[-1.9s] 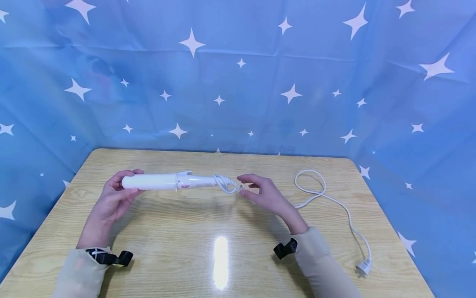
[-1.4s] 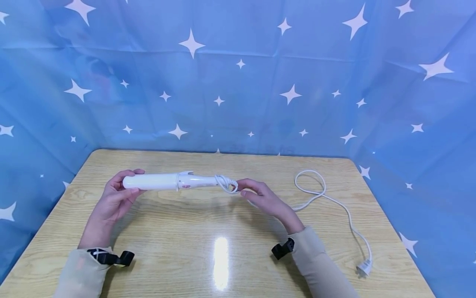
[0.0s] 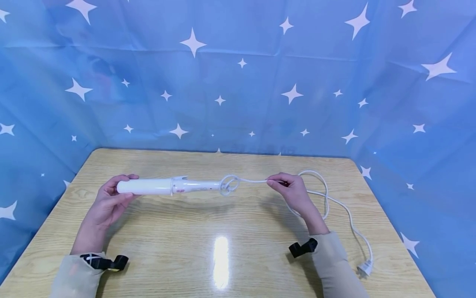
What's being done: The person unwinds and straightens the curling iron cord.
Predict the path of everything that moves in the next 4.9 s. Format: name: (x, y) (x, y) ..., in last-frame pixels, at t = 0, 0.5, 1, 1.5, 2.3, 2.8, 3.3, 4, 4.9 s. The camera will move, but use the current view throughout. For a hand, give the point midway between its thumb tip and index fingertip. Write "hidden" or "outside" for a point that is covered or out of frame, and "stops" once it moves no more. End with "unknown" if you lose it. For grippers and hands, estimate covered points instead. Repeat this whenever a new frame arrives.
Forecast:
white curling iron: (172, 186) (167, 181) (167, 179) (170, 177) (177, 184) (183, 189) (184, 188) (176, 182) (140, 183)
white power cord with plug: (311, 219) (304, 219) (304, 219) (298, 222) (298, 218) (299, 220) (302, 223) (302, 226) (299, 220)
left hand: (136, 189) (133, 184) (131, 182) (135, 180) (140, 183) (147, 185) (149, 185) (141, 183) (102, 186)
right hand: (273, 182) (281, 180) (284, 179) (281, 183) (256, 177) (241, 180) (245, 188) (261, 185) (282, 180)

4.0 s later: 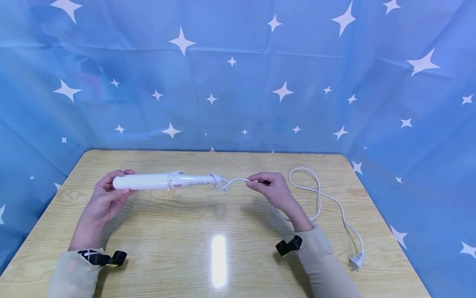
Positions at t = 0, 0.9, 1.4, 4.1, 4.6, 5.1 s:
white curling iron: (169, 181) (132, 183) (124, 183) (118, 177) stops
white power cord with plug: (294, 222) (291, 216) (289, 216) (283, 214) (283, 216) (284, 218)
left hand: (133, 183) (93, 187) (87, 185) (71, 176) (82, 168) (120, 167)
right hand: (253, 183) (274, 177) (266, 185) (257, 199) (262, 192) (277, 185)

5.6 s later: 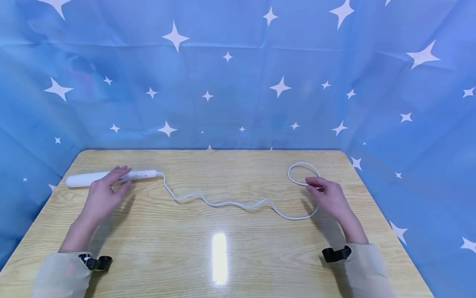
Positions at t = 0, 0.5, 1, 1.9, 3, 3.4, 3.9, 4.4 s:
right hand: (313, 184) (331, 186) (327, 187) (319, 189) (318, 187) (317, 186) (321, 176) (332, 163)

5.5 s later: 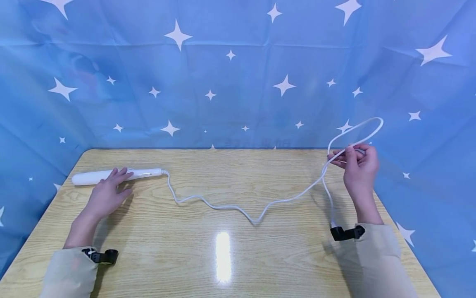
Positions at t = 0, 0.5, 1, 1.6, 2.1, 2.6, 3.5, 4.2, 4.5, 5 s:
white power cord with plug: (295, 198) (295, 196) (295, 201) (289, 201) (287, 201) (286, 203) (286, 204) stops
right hand: (356, 146) (359, 137) (362, 136) (343, 144) (330, 149) (318, 153) (302, 166) (298, 178) (299, 179) (311, 180)

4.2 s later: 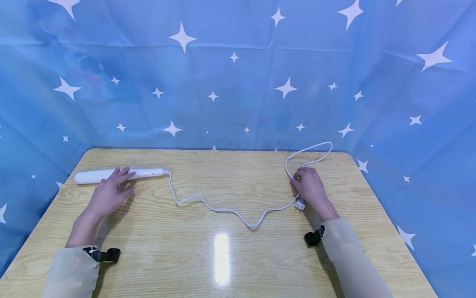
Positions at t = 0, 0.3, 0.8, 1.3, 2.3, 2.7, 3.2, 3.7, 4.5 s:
right hand: (299, 179) (300, 181) (311, 182) (322, 172) (290, 167) (281, 171) (281, 168) (294, 180) unknown

